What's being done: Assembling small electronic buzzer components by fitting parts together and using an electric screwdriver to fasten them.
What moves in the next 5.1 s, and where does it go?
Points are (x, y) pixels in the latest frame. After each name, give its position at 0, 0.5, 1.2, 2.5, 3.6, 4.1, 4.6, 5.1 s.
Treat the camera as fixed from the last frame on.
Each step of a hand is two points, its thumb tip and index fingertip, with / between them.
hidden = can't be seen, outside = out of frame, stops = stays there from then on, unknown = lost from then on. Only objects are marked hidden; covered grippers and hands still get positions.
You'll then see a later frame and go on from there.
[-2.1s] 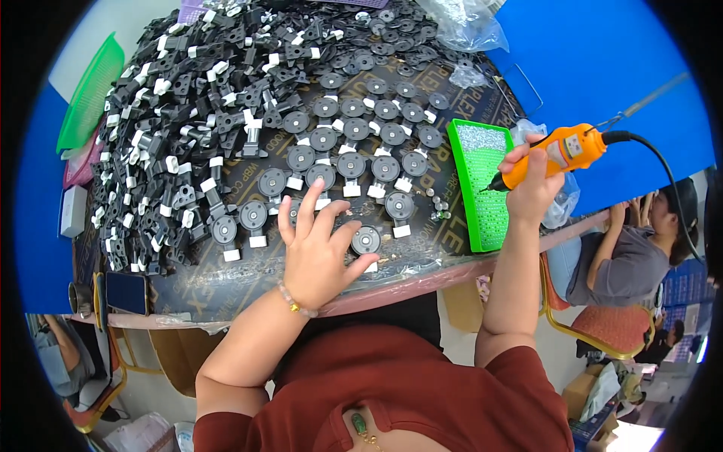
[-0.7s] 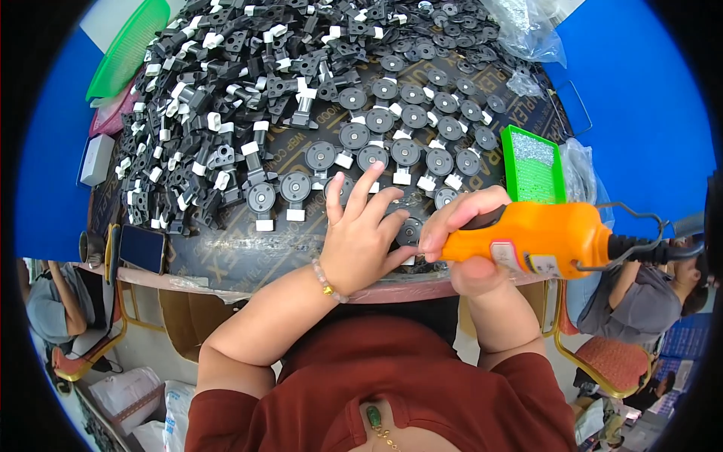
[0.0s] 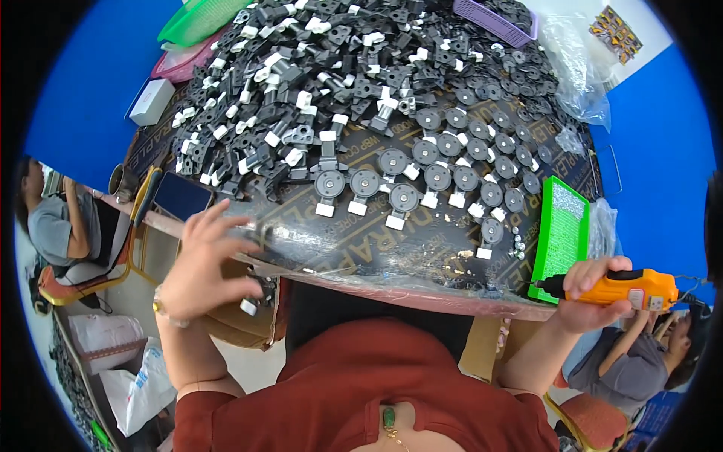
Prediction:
orange electric screwdriver: (619, 289) (610, 285) (624, 243) (572, 239) (558, 222) (626, 230) (618, 229) (609, 267)
round black buzzer with white tab: (330, 184) (331, 185) (444, 245) stops
left hand: (259, 291)/(250, 250) (328, 204)/(329, 184) (433, 262)/(449, 233) (441, 261)/(445, 231) (443, 262)/(450, 228) (441, 263)/(447, 232) (442, 262)/(443, 225) (439, 262)/(443, 233)
right hand: (628, 315)/(615, 260) (612, 309)/(597, 253) (618, 233)/(614, 217) (550, 262)/(529, 203) (528, 237)/(510, 202) (613, 217)/(609, 207) (609, 216)/(605, 210) (605, 289)/(588, 227)

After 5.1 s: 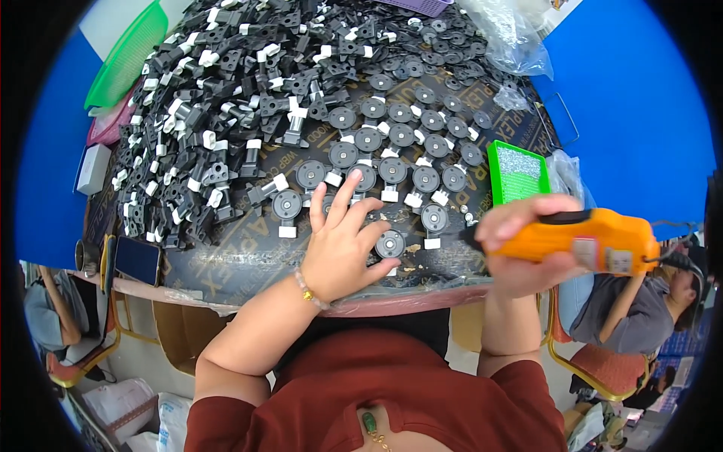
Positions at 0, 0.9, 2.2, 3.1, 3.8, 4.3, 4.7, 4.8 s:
orange electric screwdriver: (574, 241) (490, 206) (564, 258) (504, 243) (575, 245) (561, 241) (591, 255) (603, 237)
round black buzzer with white tab: (389, 244) (392, 246) (389, 246) (392, 246) (314, 327) hidden hidden hidden
round black buzzer with white tab: (287, 205) (287, 205) (287, 205) (287, 205) (287, 205) (287, 205) (288, 206) (273, 215)
left hand: (388, 263)/(383, 232) (393, 261)/(387, 230) (387, 263)/(385, 235) (389, 261)/(388, 237) (313, 346)/(313, 309) (255, 260)/(243, 235) (289, 228)/(285, 210) (277, 230)/(270, 210)
right hand: (572, 269)/(539, 196) (439, 236)/(419, 185) (553, 299)/(516, 216) (469, 282)/(439, 221) (584, 283)/(529, 223) (569, 276)/(524, 221) (595, 280)/(565, 230) (606, 250)/(584, 206)

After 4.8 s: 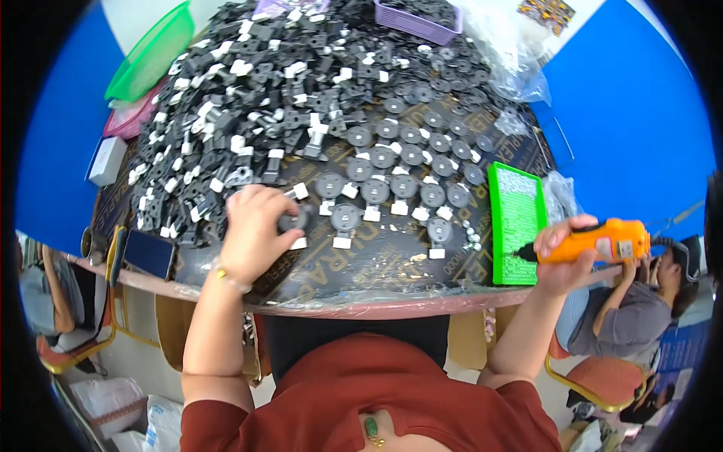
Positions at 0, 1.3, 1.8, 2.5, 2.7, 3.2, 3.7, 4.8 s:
orange electric screwdriver: (592, 243) (589, 236) (507, 216) (496, 221) (550, 213) (570, 195) (571, 247) (509, 231)
round black buzzer with white tab: (294, 219) (394, 259) stops
left hand: (295, 235)/(291, 215) (391, 277)/(391, 247) (395, 278)/(395, 246) (398, 277)/(394, 247) (393, 277)/(390, 248) (396, 275)/(392, 241) (399, 277)/(393, 247) (401, 270)/(397, 242)
right hand: (594, 254)/(574, 217) (586, 248)/(568, 202) (485, 242)/(457, 197) (451, 244)/(437, 207) (536, 228)/(507, 185) (555, 184)/(552, 180) (576, 273)/(545, 212) (494, 257)/(453, 208)

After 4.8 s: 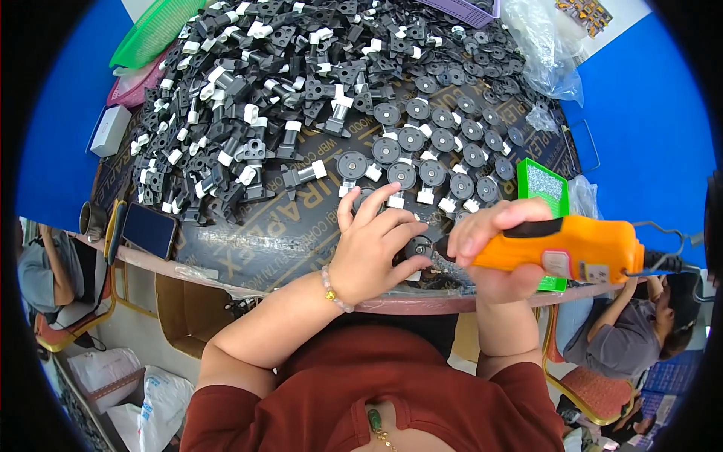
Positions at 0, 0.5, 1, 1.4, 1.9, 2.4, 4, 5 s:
orange electric screwdriver: (556, 249) (572, 260) (572, 258) (569, 261) (561, 252) (558, 255) (600, 217) (556, 260)
left hand: (422, 263)/(420, 234) (413, 248)/(419, 247) (409, 243)/(424, 227) (410, 245)/(428, 227) (413, 251)/(430, 219) (407, 253)/(410, 245) (419, 269)/(411, 234) (415, 268)/(415, 238)
right hand: (539, 276)/(497, 211) (573, 306)/(538, 222) (576, 307)/(540, 221) (571, 312)/(538, 226) (560, 296)/(525, 214) (558, 301)/(519, 220) (589, 206)/(583, 195) (539, 294)/(504, 230)

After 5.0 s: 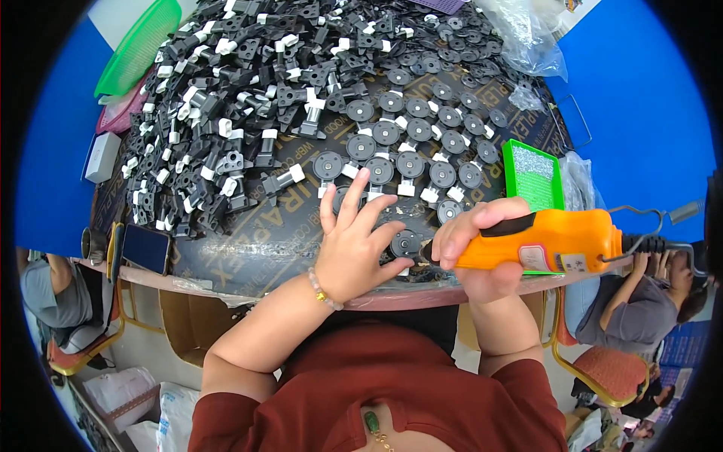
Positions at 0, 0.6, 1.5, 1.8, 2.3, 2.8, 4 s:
orange electric screwdriver: (538, 242) (501, 237) (588, 239) (601, 240) (595, 184) (597, 189) (517, 216)
round black buzzer with white tab: (346, 200) (346, 200) (346, 200) (351, 201) (390, 239) (392, 242) (403, 242)
left hand: (403, 263)/(398, 232) (408, 260)/(402, 229) (246, 299)/(219, 264) (352, 224)/(352, 203) (387, 258)/(395, 226) (391, 260)/(391, 226) (401, 263)/(399, 229)
right hand: (520, 281)/(479, 215) (435, 270)/(439, 220) (601, 262)/(570, 211) (604, 261)/(580, 208) (580, 174)/(577, 166) (580, 175)/(577, 170) (485, 238)/(458, 196)

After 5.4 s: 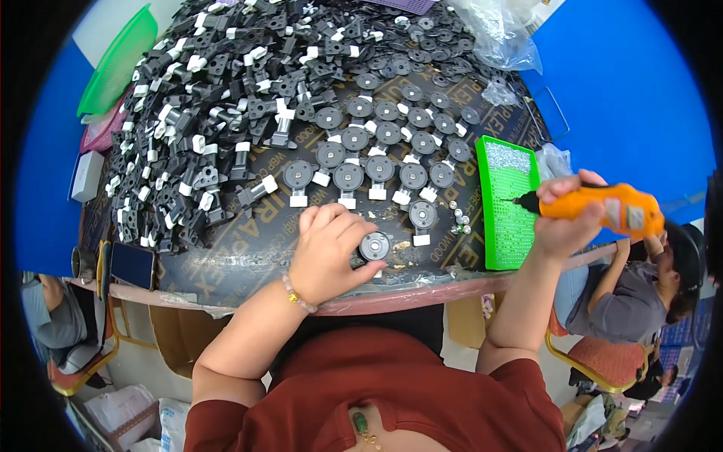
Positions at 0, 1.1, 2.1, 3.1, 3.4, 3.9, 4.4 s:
orange electric screwdriver: (599, 208) (492, 208) (594, 202) (496, 228) (484, 238) (531, 242) (563, 225)
round black buzzer with white tab: (374, 246) (379, 249) (375, 248) (376, 248) (377, 248) (340, 281) hidden
left hand: (375, 267)/(374, 231) (381, 266)/(376, 232) (380, 266)/(376, 230) (380, 268)/(380, 230) (378, 266)/(381, 232) (340, 300)/(340, 264) (279, 220)/(271, 196)
right hand: (601, 211)/(580, 170) (470, 239)/(430, 174) (591, 200)/(574, 171) (490, 268)/(447, 201) (455, 268)/(424, 218) (533, 283)/(479, 208) (577, 250)/(540, 193)

